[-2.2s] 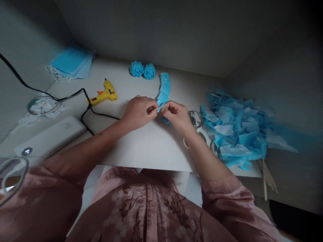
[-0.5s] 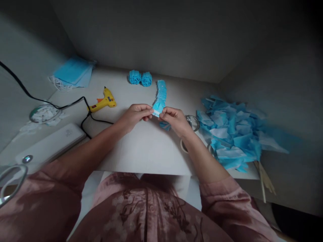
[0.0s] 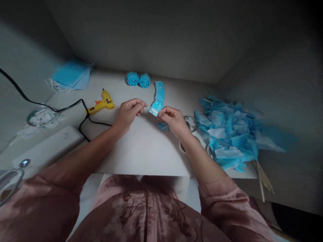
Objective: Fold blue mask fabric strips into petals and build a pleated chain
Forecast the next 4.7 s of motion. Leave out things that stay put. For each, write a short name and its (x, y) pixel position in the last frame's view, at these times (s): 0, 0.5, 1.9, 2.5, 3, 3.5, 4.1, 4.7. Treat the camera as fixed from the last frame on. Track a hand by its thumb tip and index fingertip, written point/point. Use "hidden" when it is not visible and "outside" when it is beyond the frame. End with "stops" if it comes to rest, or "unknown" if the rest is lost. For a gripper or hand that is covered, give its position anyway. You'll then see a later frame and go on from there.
folded blue fabric petal: (155, 108) (156, 108) (159, 107) (157, 107) (155, 107) (153, 107) (173, 100) (174, 99)
white tape backing strip: (153, 112) hidden (131, 98) hidden hidden hidden hidden hidden
left hand: (146, 104)/(148, 108) (151, 114)/(153, 115) (125, 99)/(126, 101) unknown
right hand: (158, 113)/(160, 117) (156, 115)/(159, 119) (162, 111)/(163, 114) (160, 112)/(161, 115) (156, 112)/(158, 115) (161, 109)/(157, 110) (177, 100)/(178, 102) (178, 98)/(179, 100)

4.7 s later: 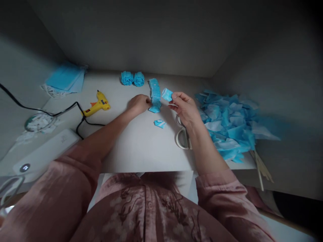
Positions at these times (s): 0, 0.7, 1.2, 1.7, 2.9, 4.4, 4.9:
folded blue fabric petal: (167, 95) (156, 105) (158, 103) (159, 103) (160, 106) hidden hidden
left hand: (151, 105)/(150, 105) (149, 94)/(147, 96) (151, 96)/(149, 98) (152, 97)/(151, 98) (158, 103)/(157, 94) (152, 103)/(153, 97) unknown
right hand: (171, 95)/(173, 97) (159, 104)/(162, 103) (162, 103)/(166, 99) (162, 104)/(165, 100) (161, 104)/(163, 95) (163, 68)/(162, 70) (164, 118)/(166, 115)

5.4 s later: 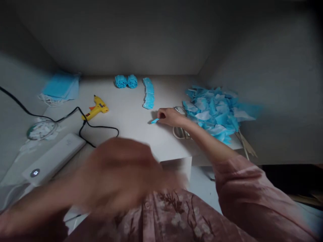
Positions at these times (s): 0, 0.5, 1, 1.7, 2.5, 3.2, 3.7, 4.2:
folded blue fabric petal: (155, 121) (137, 100) (135, 105) (142, 109) (138, 109) (139, 111) (139, 113) (138, 113)
left hand: (149, 165)/(160, 159) (140, 105)/(139, 108) (135, 108)/(133, 112) (141, 113)/(139, 115) (135, 108)/(134, 113) (138, 111)/(136, 114) stops
right hand: (158, 120)/(158, 118) (137, 108)/(138, 102) (138, 104)/(142, 106) (140, 104)/(144, 105) (141, 105)/(139, 101) (138, 107)/(138, 104) stops

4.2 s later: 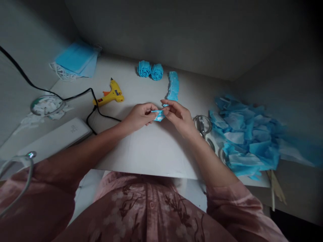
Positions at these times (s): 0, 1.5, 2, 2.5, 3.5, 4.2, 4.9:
left hand: (158, 115)/(157, 115) (156, 111)/(156, 109) (158, 113)/(157, 114) (157, 114)/(157, 115) (158, 113)/(157, 114) (158, 109)/(156, 102) (159, 116)/(155, 119)

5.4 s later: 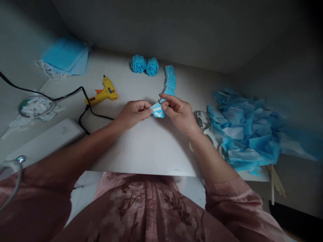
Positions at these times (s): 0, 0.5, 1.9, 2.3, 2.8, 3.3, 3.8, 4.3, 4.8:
folded blue fabric petal: (158, 110) (155, 104) (155, 107) (156, 98) (159, 101) (160, 103) (158, 103) (157, 100) (159, 105)
left hand: (154, 112)/(151, 114) (152, 111)/(150, 113) (152, 110)/(154, 112) (153, 105)/(151, 108) (155, 108)/(154, 110) (154, 109)/(154, 113) (154, 110)/(150, 111) (153, 107)/(149, 109) (153, 112)/(154, 109)
right hand: (160, 106)/(157, 97) (157, 110)/(155, 111) (161, 106)/(157, 109) (152, 109)/(156, 113) (155, 108)/(160, 110) (154, 109)/(157, 108) (157, 107)/(162, 111) (156, 107)/(160, 111) (157, 110)/(162, 114)

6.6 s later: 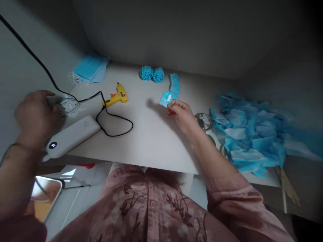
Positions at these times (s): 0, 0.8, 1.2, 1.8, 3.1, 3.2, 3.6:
folded blue fabric petal: (167, 99) (162, 99) (162, 106) stops
right hand: (168, 105)/(171, 109) (166, 106)/(166, 108) (167, 104)/(170, 109) (166, 105)/(169, 111) (161, 111)/(164, 113) stops

